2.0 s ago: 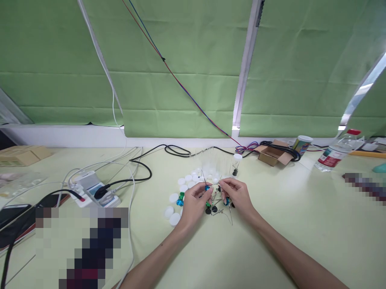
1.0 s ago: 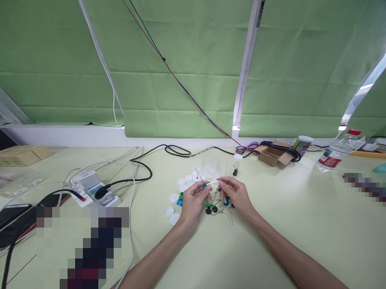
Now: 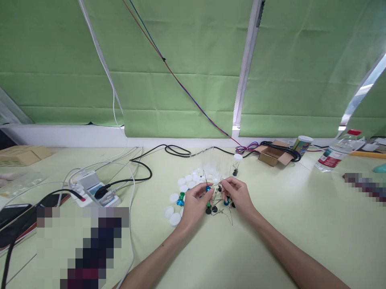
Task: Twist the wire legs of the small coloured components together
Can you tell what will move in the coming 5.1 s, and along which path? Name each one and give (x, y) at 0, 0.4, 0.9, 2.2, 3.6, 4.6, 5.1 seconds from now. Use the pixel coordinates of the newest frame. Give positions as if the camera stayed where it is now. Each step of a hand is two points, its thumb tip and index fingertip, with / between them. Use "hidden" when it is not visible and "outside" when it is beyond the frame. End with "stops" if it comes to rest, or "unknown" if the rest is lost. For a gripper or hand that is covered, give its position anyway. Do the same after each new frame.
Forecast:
right hand: (222, 180)/(222, 187) (223, 180)/(224, 189) (223, 179)/(225, 190) (221, 182)/(219, 180) (221, 181)/(221, 184) (221, 181)/(223, 188) (221, 181)/(224, 191)

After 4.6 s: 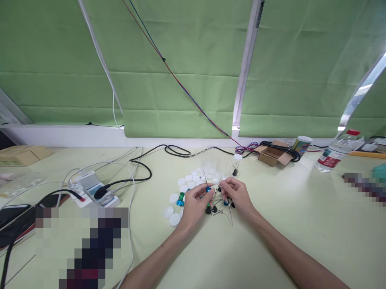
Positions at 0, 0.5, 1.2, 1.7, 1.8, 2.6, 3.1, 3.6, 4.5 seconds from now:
right hand: (221, 182)/(223, 188) (221, 181)/(224, 191) (222, 181)/(222, 188) (221, 184)/(216, 181) (220, 184)/(216, 182) (222, 182)/(221, 187) (222, 181)/(223, 189) (223, 180)/(226, 191) (223, 181)/(219, 179)

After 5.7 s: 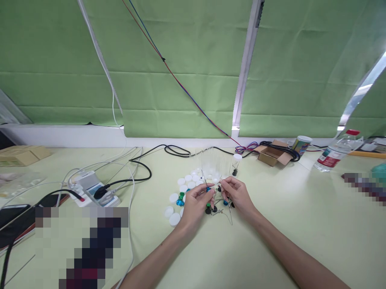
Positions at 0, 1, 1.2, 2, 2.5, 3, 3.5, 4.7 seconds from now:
right hand: (222, 181)/(222, 186) (222, 181)/(224, 191) (222, 181)/(225, 191) (223, 180)/(223, 188) (221, 183)/(217, 180) (221, 182)/(218, 183) (222, 181)/(222, 187) (224, 178)/(227, 190)

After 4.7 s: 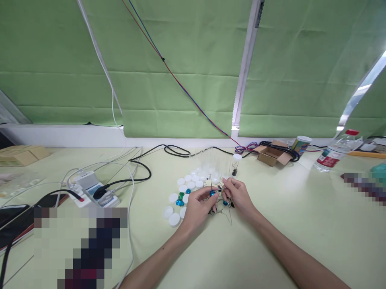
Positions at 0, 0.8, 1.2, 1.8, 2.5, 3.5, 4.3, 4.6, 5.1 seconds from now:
left hand: (221, 194)/(221, 190) (215, 189)/(215, 188) (217, 190)/(216, 187) (216, 190)/(215, 187) (216, 190)/(215, 186) (215, 188)/(214, 187) (214, 188)/(214, 185) (215, 189)/(215, 187) (217, 191)/(216, 188)
right hand: (223, 178)/(226, 191) (222, 182)/(218, 180) (222, 181)/(220, 182) (221, 181)/(222, 187) (221, 181)/(224, 190) (223, 181)/(223, 187) (222, 182)/(219, 184) (222, 181)/(221, 186) (223, 180)/(223, 188)

